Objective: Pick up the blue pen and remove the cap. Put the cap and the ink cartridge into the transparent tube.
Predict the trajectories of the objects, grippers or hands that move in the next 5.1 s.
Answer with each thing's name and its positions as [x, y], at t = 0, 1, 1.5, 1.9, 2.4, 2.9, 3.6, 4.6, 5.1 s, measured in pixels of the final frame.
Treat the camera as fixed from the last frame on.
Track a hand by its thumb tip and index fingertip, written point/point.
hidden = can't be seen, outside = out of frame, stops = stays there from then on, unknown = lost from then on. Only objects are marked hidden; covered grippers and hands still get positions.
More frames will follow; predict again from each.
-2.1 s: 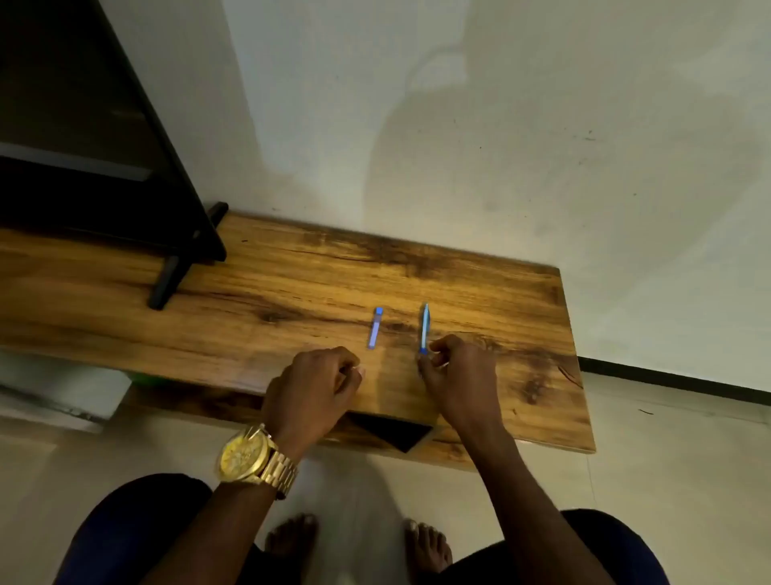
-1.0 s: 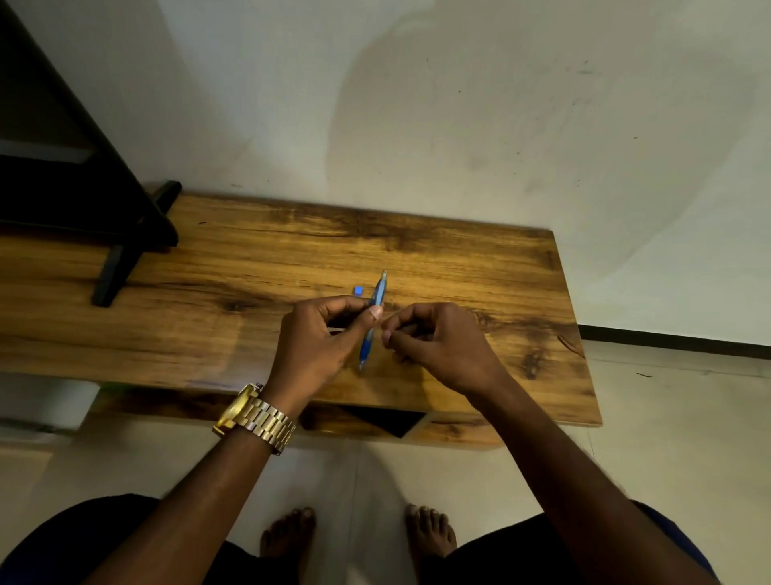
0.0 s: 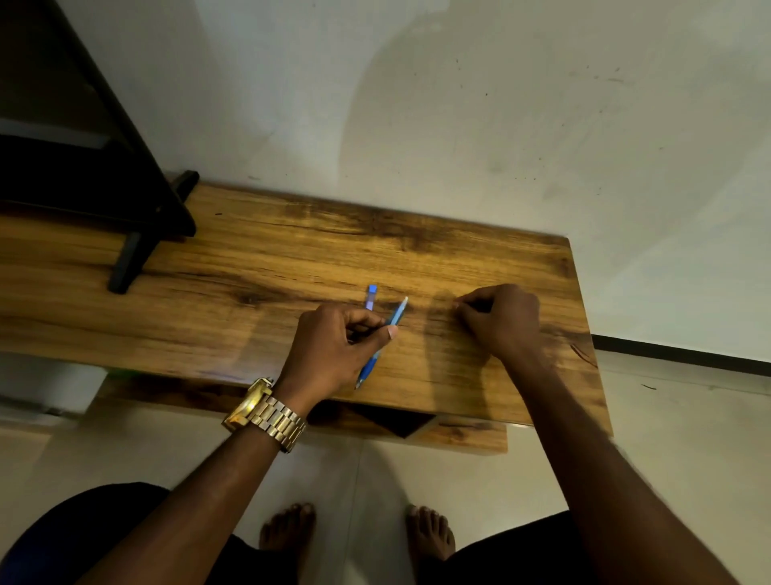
blue mechanical pencil (pen): [382, 341] [392, 355] [399, 356] [413, 347] [414, 360] stops
translucent lead tube: [370, 302] [370, 302] [370, 302] [370, 302] [375, 298] [365, 307] [406, 297] [430, 285] [474, 311]
small blue tube cap: [372, 288] [372, 288] [372, 288] [372, 288] [373, 290] [376, 297] [421, 284] [443, 338] [443, 338]
tiny white pencil eraser: [406, 299] [421, 312] [445, 312] [462, 312] [462, 312] [462, 312] hidden hidden hidden
left hand: [392, 330]/[390, 324] [405, 340]/[403, 332] [408, 338]/[400, 335] [417, 333]/[406, 330] [384, 299]/[367, 292] [362, 309]/[355, 305] [395, 308]/[394, 300] [419, 288]/[420, 282] [468, 308]/[464, 294]
right hand: [458, 302]/[459, 299] [427, 310]/[422, 313] [467, 313]/[469, 312] [510, 270]/[502, 272] [526, 263]/[518, 267] [514, 263]/[507, 267] [434, 277]/[428, 288] [526, 272]/[453, 256] [534, 283]/[452, 256]

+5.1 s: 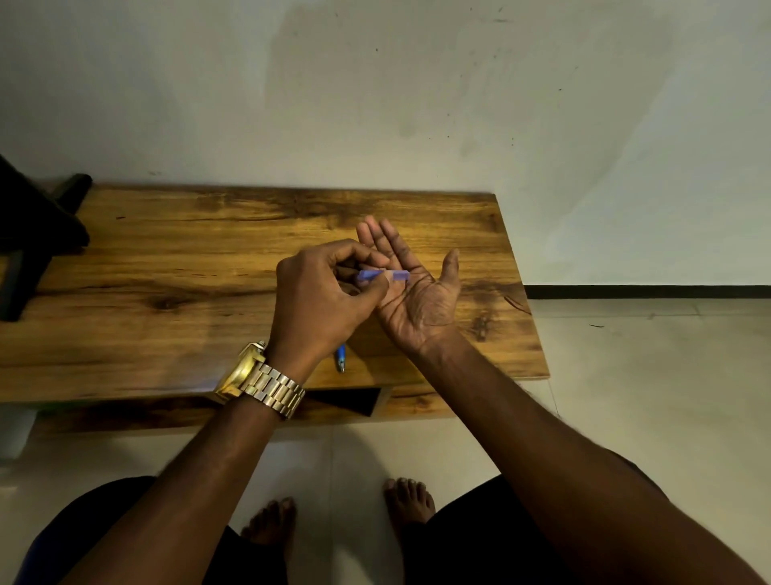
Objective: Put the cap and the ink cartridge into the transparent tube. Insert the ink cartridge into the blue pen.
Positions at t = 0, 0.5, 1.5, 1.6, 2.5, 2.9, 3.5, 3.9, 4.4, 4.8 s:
blue mechanical pencil (pen): [341, 355] [341, 355] [341, 355] [341, 355] [341, 355] [341, 355] [341, 355] [341, 355] [310, 280] [305, 275]
translucent lead tube: [383, 276] [386, 276] [324, 248] [297, 256] hidden hidden hidden [283, 287] hidden hidden
thin pencil lead: hidden hidden [400, 278] [399, 275] hidden hidden [339, 256] [357, 246] [379, 233] [366, 239]
left hand: [386, 275]/[380, 261] [382, 281]/[380, 255] [308, 248]/[305, 227] [286, 254]/[276, 237] [357, 284]/[350, 265] [349, 281]/[348, 274] [329, 264]/[326, 260] [358, 310]/[325, 320] [326, 281]/[320, 272] [324, 278]/[319, 265]
right hand: [455, 241]/[371, 225] [449, 245]/[370, 235] [450, 230]/[371, 238] [448, 227]/[369, 235] [400, 233]/[359, 233] [385, 236]/[349, 232] [351, 259]/[347, 256] [380, 238]/[378, 238] [398, 226]/[394, 230] [385, 227]/[380, 234]

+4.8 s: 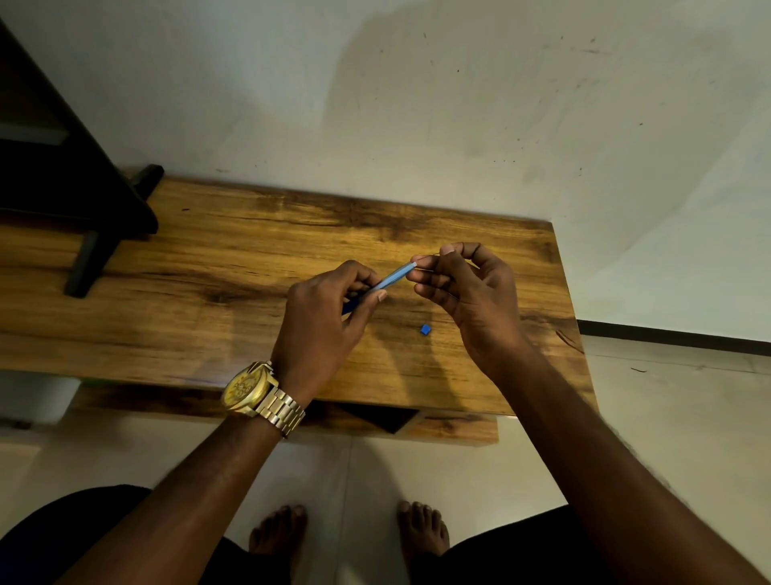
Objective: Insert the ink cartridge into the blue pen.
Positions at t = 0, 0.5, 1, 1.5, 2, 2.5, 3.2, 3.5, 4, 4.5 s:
blue mechanical pencil (pen): [375, 289] [374, 289] [383, 295] [370, 276] [374, 285] [383, 296] [382, 296] [383, 296] [378, 286] [361, 280]
tiny white pencil eraser: [444, 302] [444, 302] [444, 302] [444, 302] [432, 285] [419, 266] [422, 267] [417, 261] [408, 247] [386, 239]
left hand: [380, 292]/[376, 278] [379, 290]/[373, 278] [388, 295]/[385, 286] [378, 280]/[372, 270] [381, 289]/[375, 276] [385, 298]/[384, 284] [382, 298]/[383, 283] [382, 299]/[383, 285] [381, 290]/[377, 278] [367, 282]/[363, 272]
right hand: [448, 247]/[440, 253] [444, 251]/[438, 256] [430, 264]/[420, 261] [462, 296]/[460, 289] [442, 287]/[441, 287] [427, 264]/[418, 265] [429, 267]/[421, 269] [431, 272]/[425, 271] [460, 251]/[451, 251] [441, 286]/[433, 276]

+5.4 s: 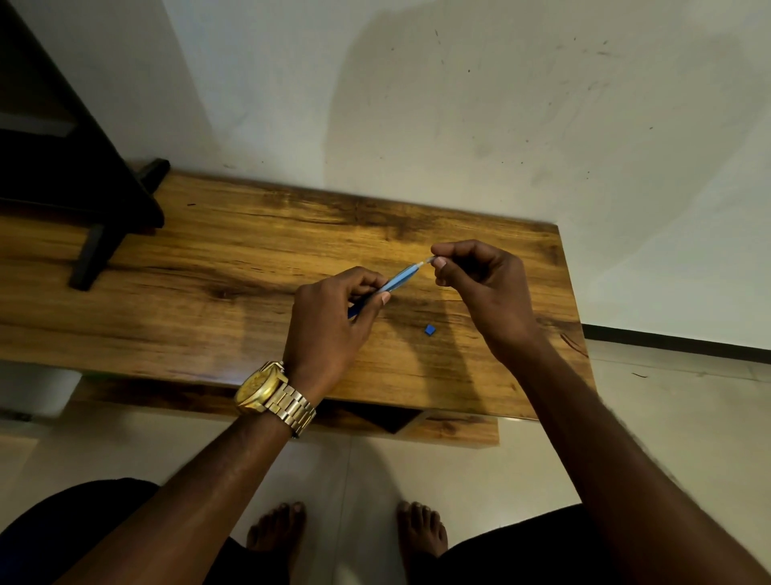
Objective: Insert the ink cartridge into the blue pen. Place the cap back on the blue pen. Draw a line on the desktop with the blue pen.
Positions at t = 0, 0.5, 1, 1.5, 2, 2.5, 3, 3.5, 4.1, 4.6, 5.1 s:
blue mechanical pencil (pen): [383, 291] [387, 300] [385, 291] [378, 335] [380, 337] [380, 337] [380, 337] [380, 337] [378, 340] [452, 254] [479, 252]
translucent lead tube: hidden hidden hidden [340, 292] [340, 296] [374, 278] [401, 287] [393, 295] [346, 298] [343, 308] [343, 308]
small blue tube cap: [430, 329] [430, 329] [430, 329] [430, 329] [429, 330] [440, 270] [421, 275] [411, 287] [352, 285] stops
small clear pencil end cap: [430, 259] [426, 283] [416, 265] [393, 296] [394, 297] [394, 297] hidden hidden hidden [489, 210] [532, 215]
left hand: [383, 292]/[384, 276] [385, 302]/[389, 283] [386, 295]/[385, 288] [390, 328]/[377, 320] [337, 302]/[334, 287] [366, 295]/[364, 282] [382, 301]/[384, 285] [375, 301]/[374, 285] [346, 303]/[334, 306] [321, 319]/[289, 258] [344, 334]/[296, 265]
right hand: [441, 264]/[437, 251] [434, 287]/[427, 278] [442, 271]/[440, 261] [444, 303]/[445, 298] [435, 327]/[433, 314] [441, 277]/[445, 268] [426, 284]/[426, 276] [420, 289]/[416, 275] [373, 325]/[373, 300] [451, 237]/[450, 233] [525, 203]/[499, 257]

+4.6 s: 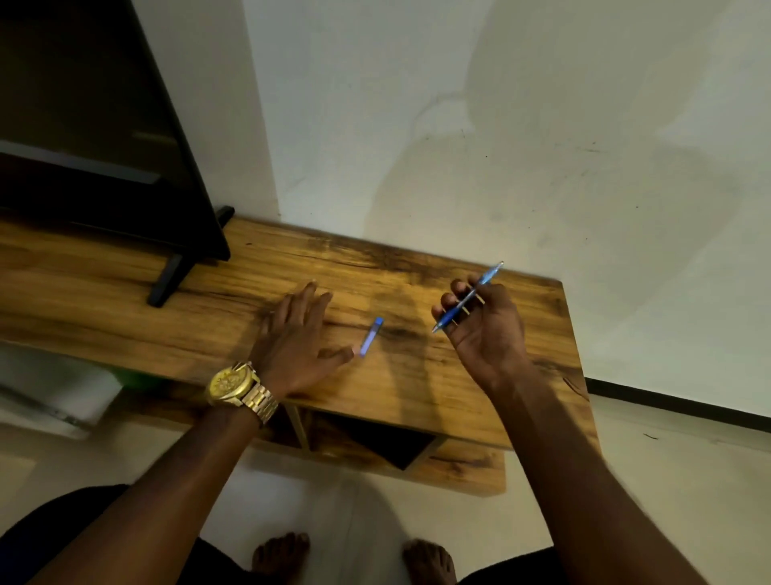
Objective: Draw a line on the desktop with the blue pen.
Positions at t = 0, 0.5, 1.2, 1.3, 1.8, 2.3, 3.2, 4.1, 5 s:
blue mechanical pencil (pen): [467, 298] [490, 297] [498, 292] [494, 295] [487, 296] [479, 302] stops
small clear pencil end cap: [499, 265] [533, 271] [537, 263] [529, 264] [526, 262] hidden hidden hidden hidden
left hand: [351, 347]/[327, 294] [370, 361]/[332, 300] stops
right hand: [467, 285]/[466, 281] [528, 262]/[506, 302] [532, 252]/[513, 297] [523, 250]/[507, 296] [528, 245]/[500, 303] [500, 249]/[490, 304] [504, 250]/[491, 304] [526, 253]/[508, 305] [521, 249]/[507, 305]

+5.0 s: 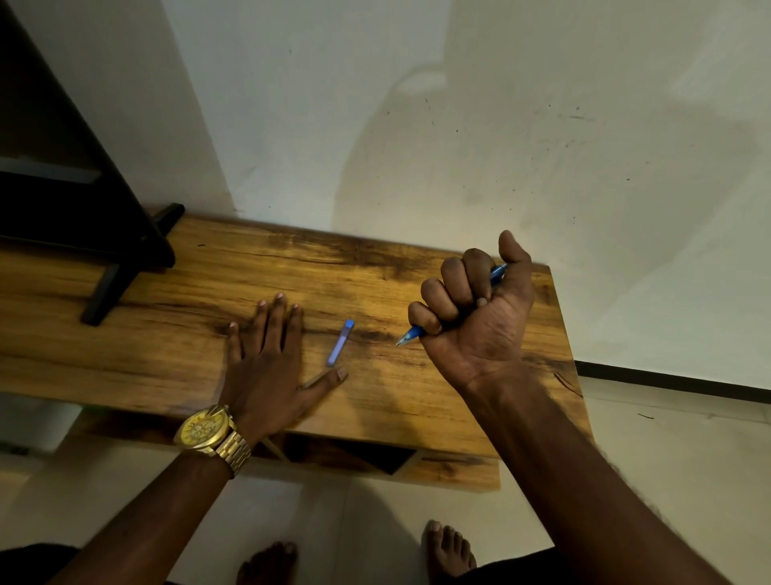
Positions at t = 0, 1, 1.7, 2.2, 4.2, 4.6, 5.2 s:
blue mechanical pencil (pen): [453, 305] [454, 306] [455, 308] [458, 308] hidden hidden [489, 313]

